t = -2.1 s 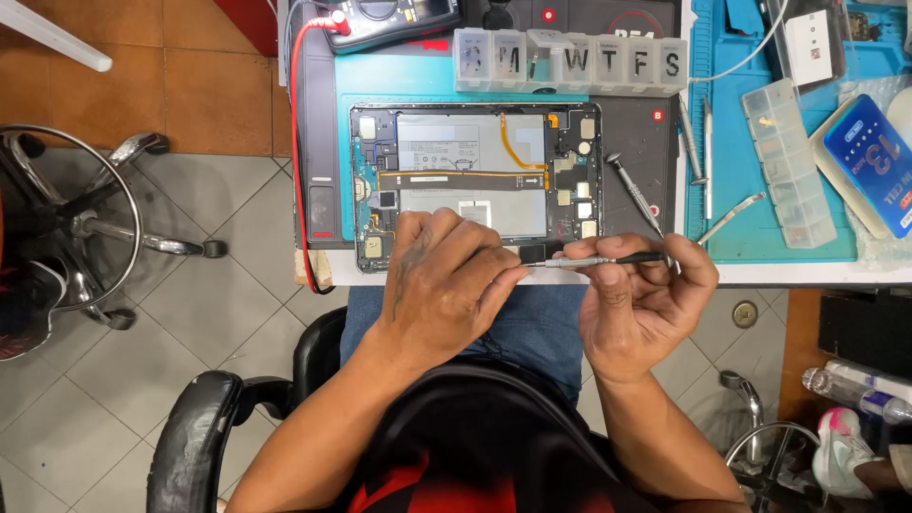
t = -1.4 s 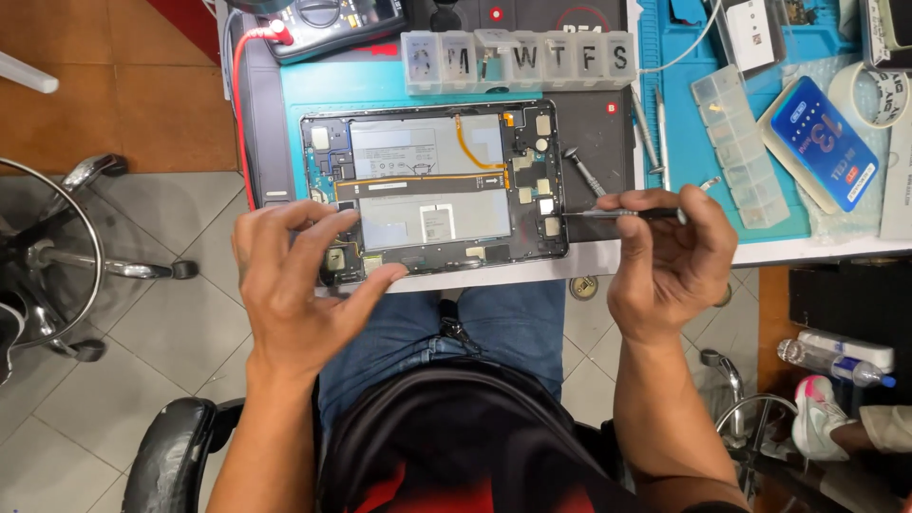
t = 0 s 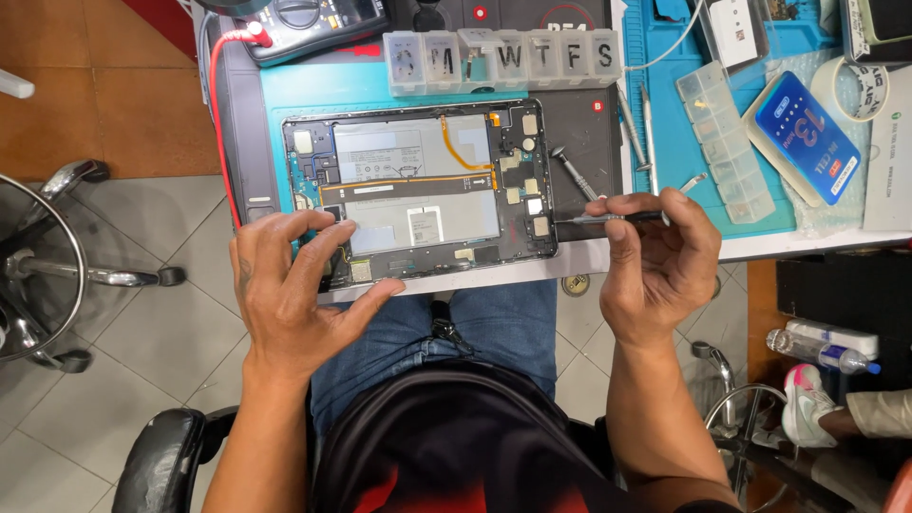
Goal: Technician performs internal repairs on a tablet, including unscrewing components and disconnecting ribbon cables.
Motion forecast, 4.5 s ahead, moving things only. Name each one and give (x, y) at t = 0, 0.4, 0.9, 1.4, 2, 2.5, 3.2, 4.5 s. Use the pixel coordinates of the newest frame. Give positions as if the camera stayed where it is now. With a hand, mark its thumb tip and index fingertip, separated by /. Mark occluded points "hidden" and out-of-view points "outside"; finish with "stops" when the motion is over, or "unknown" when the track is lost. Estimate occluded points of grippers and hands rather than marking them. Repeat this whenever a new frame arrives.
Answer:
black-handled precision screwdriver: (616, 218) (610, 211) (595, 225) (583, 232) (577, 243) (569, 241) (577, 239) (567, 249)
left hand: (404, 280)/(350, 230) (403, 279)/(351, 231) (405, 278)/(353, 233) (404, 277)/(355, 237) (401, 276)/(352, 237) (401, 279)/(352, 240) (397, 275)/(354, 238) (365, 290)/(341, 245)
right hand: (622, 222)/(667, 198) (616, 215)/(661, 189) (595, 232)/(636, 198) (574, 237)/(611, 212) (549, 239)/(595, 234) (561, 247)/(586, 220) (550, 232)/(586, 221) (560, 256)/(557, 243)

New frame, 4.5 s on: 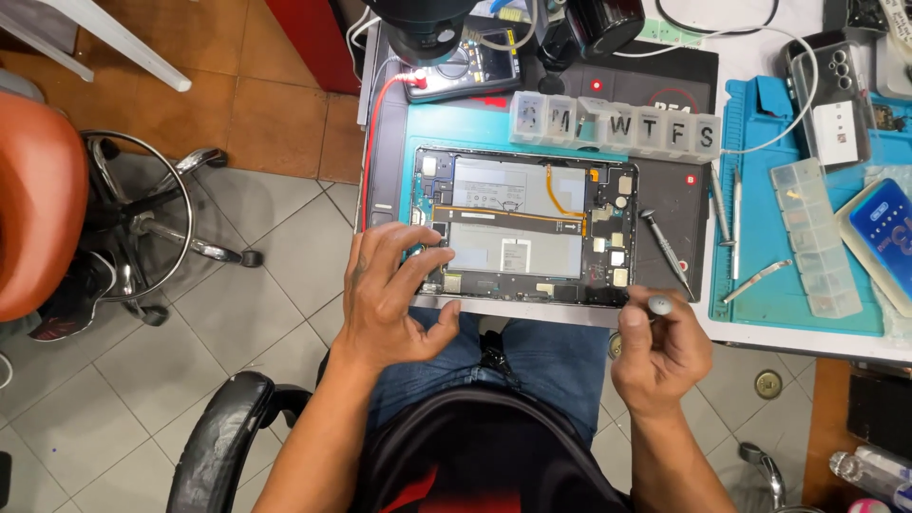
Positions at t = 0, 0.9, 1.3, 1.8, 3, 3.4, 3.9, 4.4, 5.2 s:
black-handled precision screwdriver: (646, 302) (644, 323) (465, 263) (439, 277) (420, 280) (418, 282) (421, 290) (424, 276) (469, 261)
left hand: (464, 299)/(454, 257) (448, 304)/(418, 258) (431, 298)/(413, 251) (427, 297)/(408, 265) (430, 289)/(404, 276) (431, 290)/(407, 275) (434, 296)/(407, 276) (434, 293)/(411, 273) (430, 277)/(423, 276)
right hand: (637, 308)/(636, 296) (627, 316)/(632, 309) (473, 271)/(503, 218) (440, 285)/(445, 247) (410, 288)/(403, 273) (413, 281)/(403, 269) (397, 303)/(397, 271) (413, 277)/(405, 250) (478, 266)/(497, 215)

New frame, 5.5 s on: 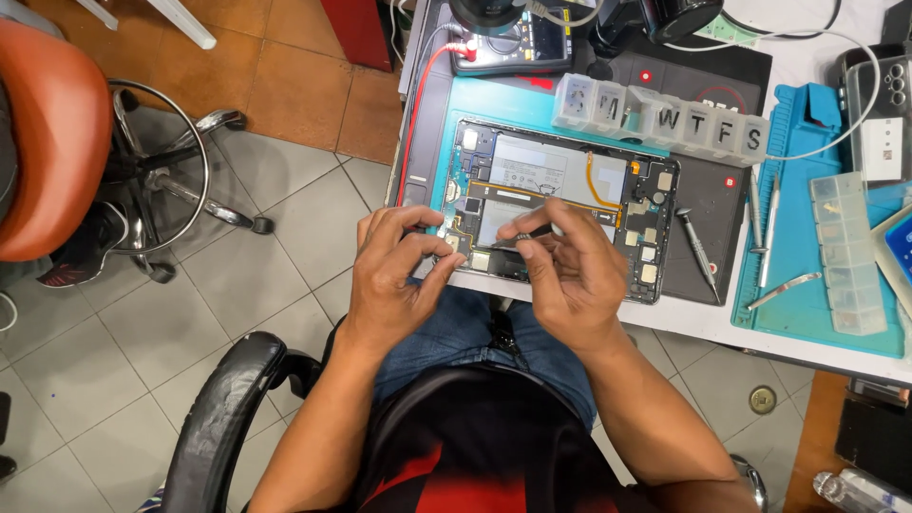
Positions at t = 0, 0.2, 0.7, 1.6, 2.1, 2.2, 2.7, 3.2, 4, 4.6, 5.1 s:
black-handled precision screwdriver: (516, 241) (507, 238) (497, 243) (476, 253) (488, 252) (494, 255) (495, 248) (505, 261) (521, 244) (586, 266) (570, 255)
left hand: (460, 250)/(447, 253) (457, 249)/(446, 252) (457, 249)/(445, 252) (459, 250)/(448, 253) (474, 246)/(470, 246) (473, 246)/(473, 246) (472, 247)/(465, 245) (462, 239)/(464, 235) (475, 243)/(479, 240) (471, 241)/(464, 243) (467, 238)/(461, 243)
right hand: (528, 241)/(551, 199) (507, 239)/(523, 197) (493, 240)/(500, 213) (477, 248)/(459, 231) (486, 254)/(489, 243) (480, 257)/(479, 239) (492, 248)/(499, 228) (473, 260)/(488, 223) (524, 248)/(553, 204) (580, 272)/(627, 232) (569, 259)/(605, 223)

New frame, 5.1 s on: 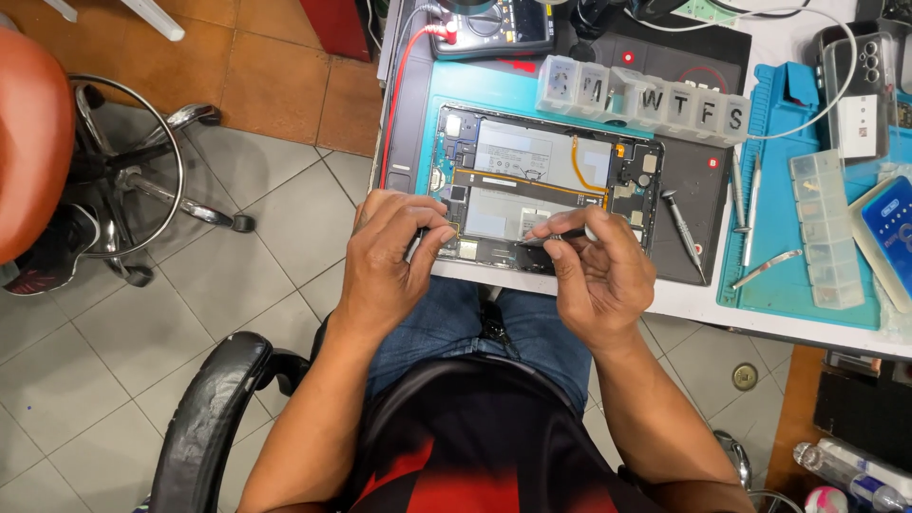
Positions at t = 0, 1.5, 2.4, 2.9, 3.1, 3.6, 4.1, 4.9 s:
black-handled precision screwdriver: (557, 238) (560, 238) (571, 244) (579, 246) (575, 245) (555, 253) (576, 254) (578, 251)
left hand: (452, 224)/(446, 230) (490, 239)/(485, 245) (520, 246)/(507, 247) (498, 229)/(486, 235) (486, 220)/(480, 228) (482, 221)/(476, 228) (484, 222)/(478, 229) (512, 236)/(506, 242)
right hand: (556, 243)/(591, 204) (553, 237)/(554, 211) (581, 250)/(616, 202) (582, 251)/(619, 207) (580, 248)/(612, 206) (540, 254)/(562, 241) (570, 256)/(578, 229) (576, 254)/(587, 224)

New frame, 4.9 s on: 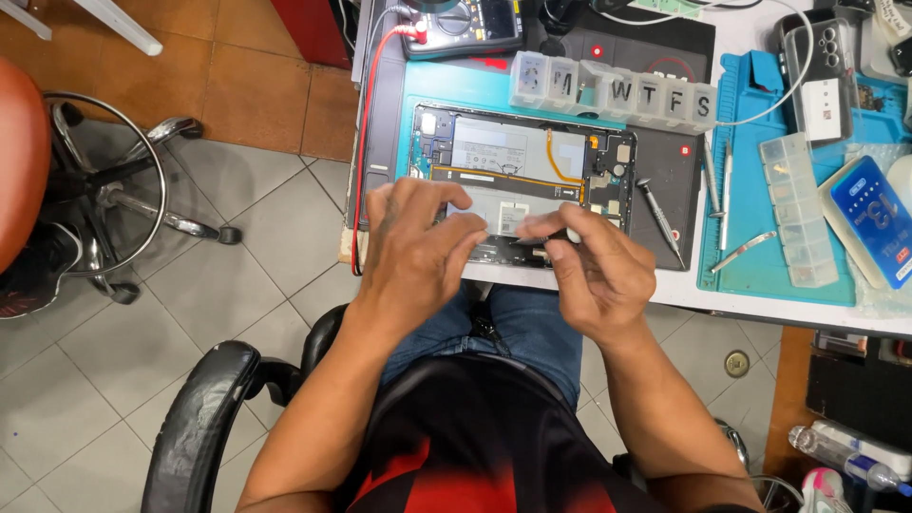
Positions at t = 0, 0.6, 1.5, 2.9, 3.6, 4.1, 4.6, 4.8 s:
black-handled precision screwdriver: (549, 238) (557, 235) (603, 238) (593, 253) (588, 243) (607, 239) (588, 237) (591, 241)
left hand: (485, 228)/(479, 234) (506, 236)/(497, 246) (477, 219)/(474, 227) (455, 208)/(455, 213) (455, 207)/(455, 215) (471, 222)/(470, 227) (512, 239)/(505, 247) (512, 242)/(504, 250)
right hand: (547, 241)/(555, 210) (566, 239)/(599, 198) (605, 243)/(651, 204) (558, 250)/(577, 218) (578, 235)/(595, 212) (609, 242)/(629, 206) (598, 236)/(612, 203) (603, 242)/(621, 208)

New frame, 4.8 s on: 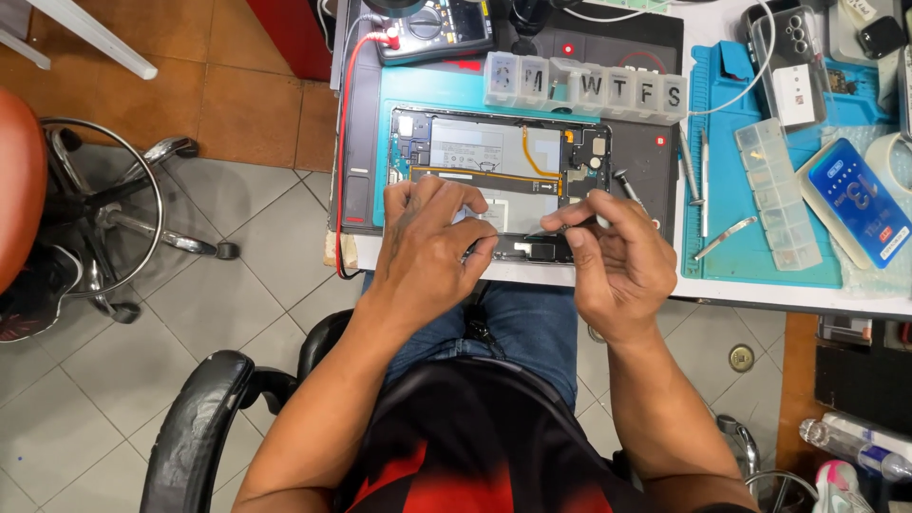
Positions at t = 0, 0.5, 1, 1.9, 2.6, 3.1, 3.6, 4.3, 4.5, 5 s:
opened tablet: (500, 187) (500, 187) (500, 187) (500, 187) (500, 187) (500, 187) (493, 190) (518, 247) (510, 284) (485, 232)
black-handled precision screwdriver: (566, 228) (568, 231) (540, 213) (678, 210) (674, 179) (654, 306) (496, 355) (538, 348) (560, 308) (633, 180)
left hand: (491, 234)/(484, 242) (499, 236)/(492, 244) (448, 229)/(445, 237) (576, 205)/(563, 210) (629, 158)/(630, 169) (552, 152)/(523, 138) (438, 115)/(426, 110) (439, 191)/(431, 196) (424, 268)/(421, 279) (518, 309)/(527, 338)
right hand: (578, 229)/(593, 194) (587, 228)/(606, 195) (525, 232)/(548, 242) (664, 204)/(672, 210) (663, 182)/(671, 183) (614, 301)/(614, 306) (474, 296)/(460, 266) (539, 312)/(535, 341) (578, 336)/(574, 358) (601, 176)/(598, 157)

